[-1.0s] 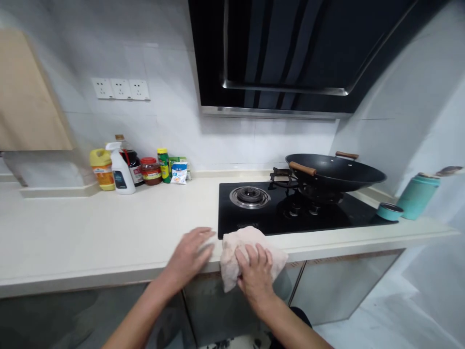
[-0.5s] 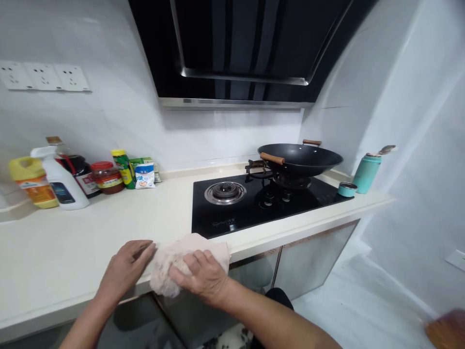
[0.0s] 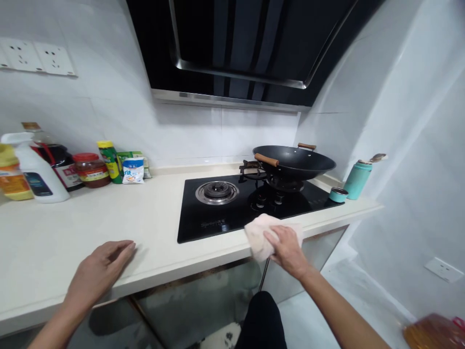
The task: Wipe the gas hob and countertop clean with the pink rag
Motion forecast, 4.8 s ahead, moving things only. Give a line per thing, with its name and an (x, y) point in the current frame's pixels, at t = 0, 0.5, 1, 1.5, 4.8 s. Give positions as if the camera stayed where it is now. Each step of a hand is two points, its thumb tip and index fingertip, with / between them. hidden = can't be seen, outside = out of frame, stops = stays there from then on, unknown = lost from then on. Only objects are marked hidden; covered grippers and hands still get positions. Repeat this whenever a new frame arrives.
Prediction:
pink rag: (269, 236) (322, 220) (267, 237) (208, 259) (144, 190)
left hand: (133, 247)/(132, 248) (137, 247)/(136, 248) (141, 248)/(142, 249) (135, 251)/(139, 251) (86, 287)/(92, 266)
right hand: (271, 249)/(263, 234) (327, 229)/(324, 215) (266, 248)/(258, 234) (209, 272)/(195, 258) (144, 195)/(144, 192)

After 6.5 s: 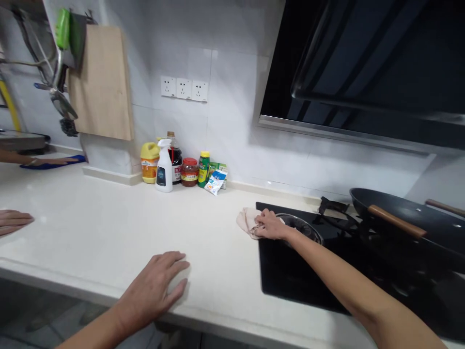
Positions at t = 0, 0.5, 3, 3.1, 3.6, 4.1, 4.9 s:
pink rag: (251, 222) (304, 277) (322, 253) (318, 253) (284, 240) (260, 219) (268, 258)
right hand: (255, 232)/(257, 227) (315, 299)/(313, 288) (312, 235)/(327, 256) (311, 239)/(327, 258) (289, 235)/(285, 247) (260, 213)/(262, 222) (262, 270)/(259, 247)

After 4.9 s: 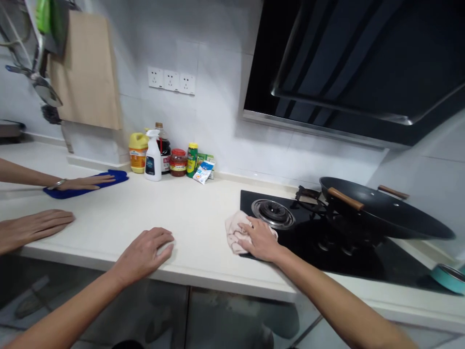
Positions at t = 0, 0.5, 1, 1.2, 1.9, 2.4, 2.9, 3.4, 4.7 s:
pink rag: (246, 233) (297, 243) (234, 256) (217, 253) (244, 246) (271, 262) (174, 247) (151, 252) (347, 283)
left hand: (172, 246)/(173, 241) (174, 245)/(175, 240) (171, 239)/(172, 238) (170, 238)/(170, 239) (223, 233)/(221, 224) (308, 287)/(295, 261) (198, 251)/(191, 223) (173, 253)/(168, 235) (392, 326)/(375, 283)
right hand: (240, 242)/(239, 226) (290, 242)/(294, 236) (235, 243)/(235, 239) (234, 217)/(228, 216) (293, 245)/(296, 255) (302, 246)/(299, 250) (295, 250)/(294, 246) (296, 251)/(294, 246) (377, 265)/(370, 264)

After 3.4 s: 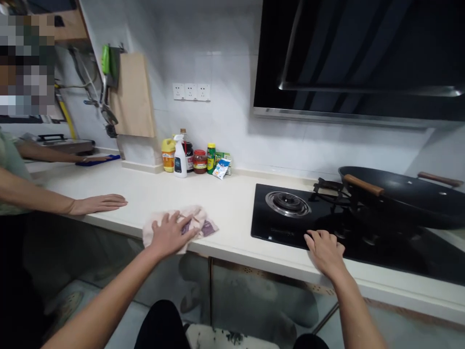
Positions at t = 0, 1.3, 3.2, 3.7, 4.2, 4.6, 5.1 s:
pink rag: (180, 227) (363, 268) (347, 212) (341, 216) (333, 215) (330, 204) (325, 212)
left hand: (196, 228)/(192, 216) (410, 309)/(396, 269) (361, 220)/(355, 216) (356, 228)/(350, 227) (361, 237)/(357, 219) (350, 213)/(344, 205) (335, 220)/(333, 215)
right hand: (307, 235)/(307, 232) (403, 253)/(397, 255) (426, 257)/(431, 260) stops

